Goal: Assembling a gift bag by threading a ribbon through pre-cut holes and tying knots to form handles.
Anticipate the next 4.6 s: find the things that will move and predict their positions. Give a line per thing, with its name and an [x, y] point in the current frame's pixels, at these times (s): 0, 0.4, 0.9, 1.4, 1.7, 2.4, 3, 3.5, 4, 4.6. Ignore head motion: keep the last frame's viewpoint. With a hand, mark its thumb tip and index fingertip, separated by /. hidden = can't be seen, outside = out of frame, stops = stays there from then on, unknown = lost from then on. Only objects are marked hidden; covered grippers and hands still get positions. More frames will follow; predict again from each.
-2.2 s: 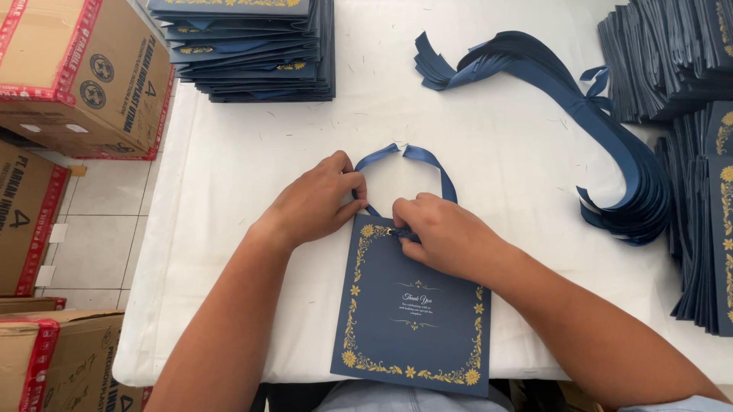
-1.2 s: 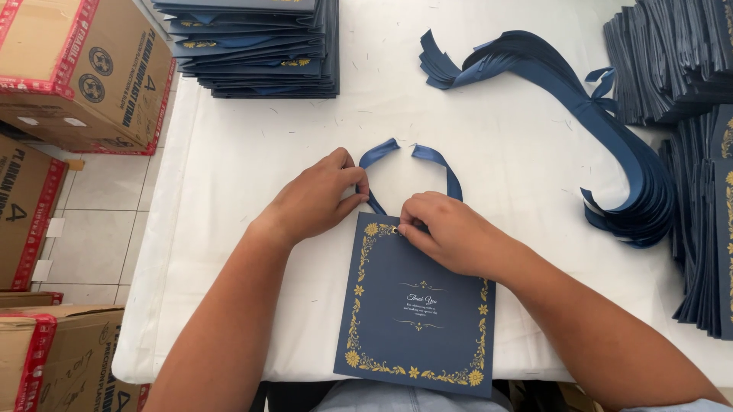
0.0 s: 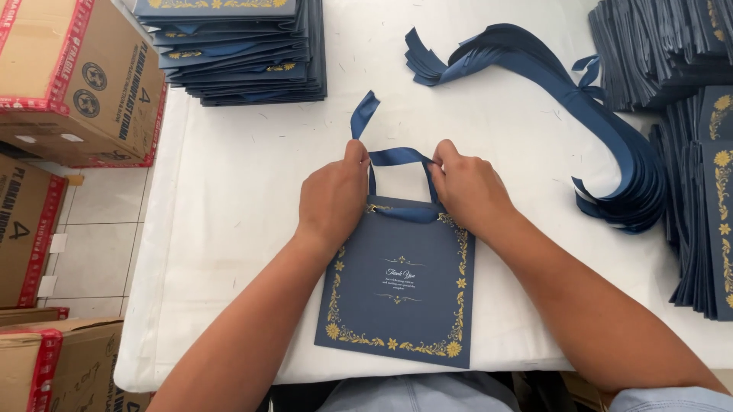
navy gift bag with gold floral border: [399, 282] [408, 288] [416, 283] [421, 285] [446, 298] stops
navy satin ribbon handle: [403, 158] [400, 152] [397, 150] [398, 154] [401, 163] [398, 167] [399, 162] [402, 169] [401, 173] [399, 180]
left hand: [359, 167]/[357, 168] [375, 174]/[368, 160] [375, 154]/[366, 120] [394, 139]/[408, 150] [402, 156]/[411, 155] [398, 152]/[403, 152] [410, 154]/[398, 155] [409, 154]/[398, 156] [403, 154]/[398, 149] [402, 152]/[395, 148]
right hand: [437, 168]/[443, 172] [429, 169]/[438, 172] [414, 154]/[410, 158] [413, 155]/[412, 158] [413, 162]/[417, 172] [408, 158]/[421, 164] [395, 165]/[399, 160] [397, 160]/[395, 163] [405, 170]/[402, 165] [396, 168]/[399, 163]

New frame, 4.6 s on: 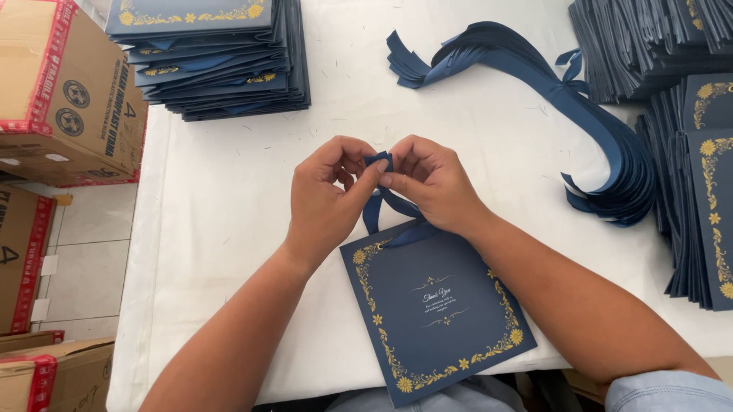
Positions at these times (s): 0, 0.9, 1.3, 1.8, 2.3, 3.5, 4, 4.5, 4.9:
navy satin ribbon handle: [383, 189] [396, 187] [396, 200] [393, 195] [394, 193] [398, 194] [400, 199] [393, 176] [369, 165]
left hand: [383, 161]/[375, 157] [381, 170]/[385, 152] [390, 185]/[392, 167] [389, 173]/[395, 159] [395, 181]/[400, 155] [389, 176]/[391, 156] [391, 175]/[391, 164] [377, 152]/[379, 152] [342, 131]/[349, 144]
right hand: [379, 176]/[383, 170] [390, 161]/[389, 169] [383, 178]/[386, 184] [385, 177]/[385, 184] [389, 174]/[392, 181] [389, 172]/[390, 177] [389, 174]/[387, 178] [378, 177]/[395, 172] [374, 187]/[377, 180]

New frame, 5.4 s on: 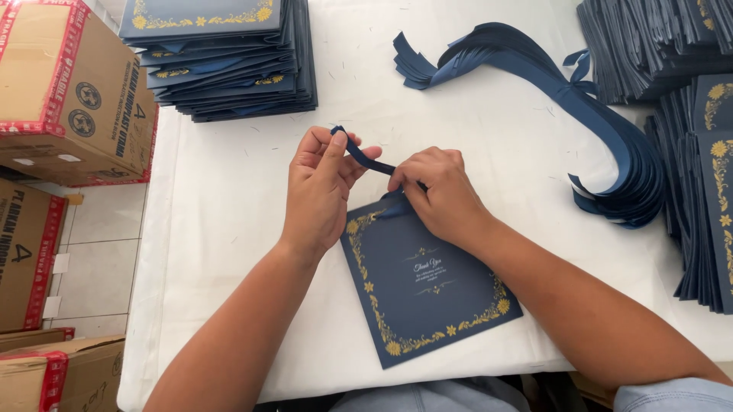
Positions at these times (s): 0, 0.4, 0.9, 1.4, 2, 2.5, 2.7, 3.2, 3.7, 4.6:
navy gift bag with gold floral border: [427, 275] [427, 253] [424, 270] [429, 277] [428, 274] [431, 269] [432, 268] [433, 269] [435, 265] [425, 276]
navy satin ribbon handle: [373, 165] [393, 166] [377, 196] [377, 207] [378, 203] [389, 174] [390, 170] [390, 171] [398, 177] [384, 186]
left hand: [339, 132]/[345, 145] [371, 155]/[372, 168] [374, 198]/[375, 204] [377, 212]/[379, 217] [378, 203]/[383, 199] [380, 184]/[367, 112] [382, 175]/[370, 110] [382, 174]/[372, 108] [385, 180]/[378, 119] [371, 161]/[372, 127]
right hand: [404, 177]/[393, 189] [403, 167]/[395, 169] [377, 194]/[384, 199] [379, 209]/[387, 215] [382, 202]/[389, 211] [395, 179]/[400, 187] [397, 176]/[401, 182] [396, 178]/[395, 182] [390, 178]/[403, 186] [388, 180]/[393, 182]

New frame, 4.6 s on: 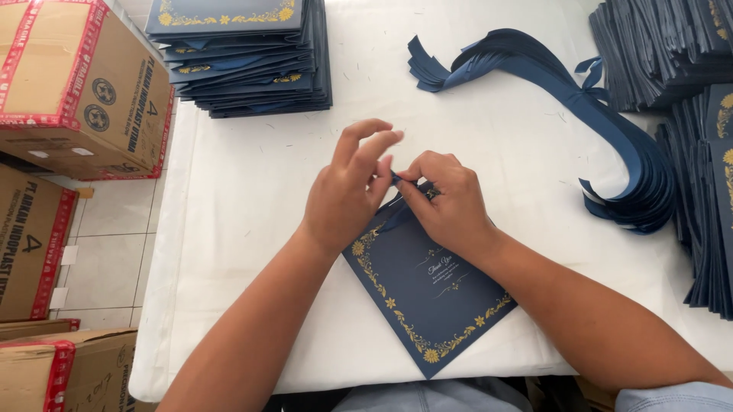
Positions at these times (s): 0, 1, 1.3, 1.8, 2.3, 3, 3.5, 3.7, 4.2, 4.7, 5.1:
navy satin ribbon handle: [397, 183] [405, 174] [412, 171] [408, 177] [403, 171] [406, 172] [406, 171] stops
left hand: [386, 158]/[389, 125] [377, 149]/[377, 121] [404, 165]/[408, 162] [400, 168]/[405, 160] [392, 163]/[395, 158] [392, 161]/[392, 160] [393, 163]/[395, 164] [390, 161]/[393, 161] [399, 161]/[401, 155] [391, 156]/[393, 155] [397, 154]/[401, 145]
right hand: [401, 178]/[405, 180] [413, 171]/[414, 172] [415, 167]/[419, 169] [411, 174]/[413, 174] [408, 172]/[411, 171] [409, 175]/[417, 178] [412, 170]/[414, 171] [406, 178]/[411, 168] [411, 167]/[409, 169] [408, 171]/[409, 182] [405, 175]/[409, 182]

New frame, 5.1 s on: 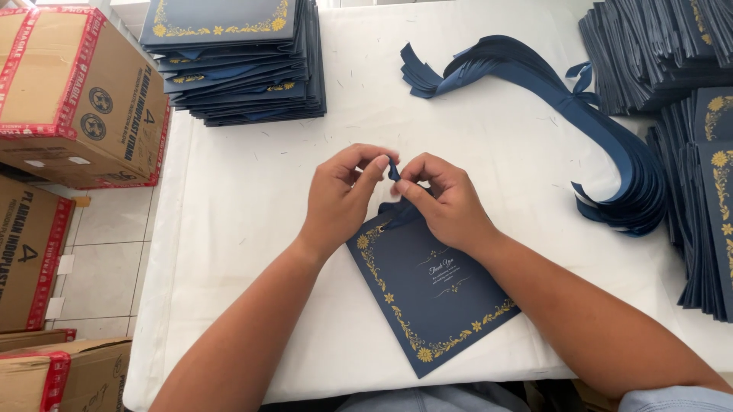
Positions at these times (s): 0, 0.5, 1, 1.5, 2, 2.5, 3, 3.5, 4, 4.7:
navy satin ribbon handle: [394, 175] [412, 168] [418, 183] [419, 183] [411, 175] stops
left hand: [388, 162]/[393, 153] [411, 185]/[410, 169] [411, 182]/[413, 191] [406, 181]/[409, 191] [411, 182]/[413, 175] [402, 177]/[407, 189] [407, 179]/[409, 198] [406, 181]/[406, 200] [412, 184]/[410, 183] [406, 182]/[399, 199]
right hand: [398, 182]/[401, 189] [405, 171]/[419, 173] [409, 186]/[416, 178] [414, 179]/[421, 173] [410, 180]/[419, 167] [421, 167]/[420, 169] [405, 185]/[405, 175] [414, 180]/[417, 173] [415, 179]/[415, 169] [420, 172]/[419, 177]

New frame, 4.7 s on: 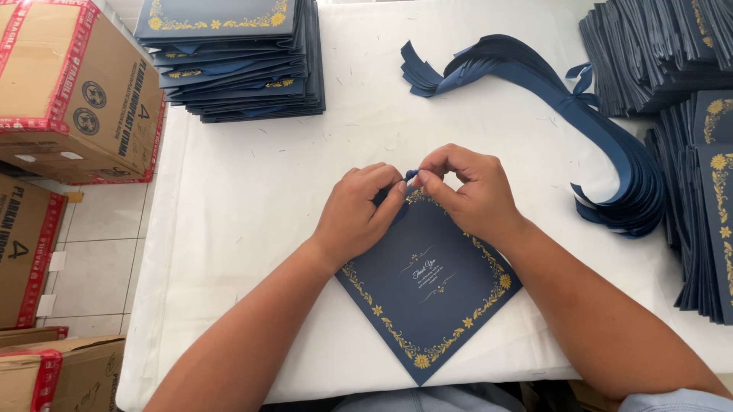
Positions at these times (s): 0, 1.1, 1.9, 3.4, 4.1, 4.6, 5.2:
navy gift bag with gold floral border: [427, 275] [427, 275] [424, 279] [491, 308] [466, 285] [421, 214] [405, 249]
navy satin ribbon handle: [410, 176] [419, 182] [383, 186] [469, 360] [456, 325] [436, 219] hidden
left hand: [406, 181]/[399, 199] [409, 182]/[408, 197] [388, 162]/[379, 164] outside/[507, 401] [390, 332]/[411, 326] [389, 232]/[376, 218] [371, 208]/[319, 157]
right hand: [421, 171]/[419, 176] [415, 187]/[416, 180] [396, 207]/[394, 176] [517, 333]/[514, 324] [524, 356]/[532, 314] [486, 241]/[481, 194] [444, 258]/[460, 233]

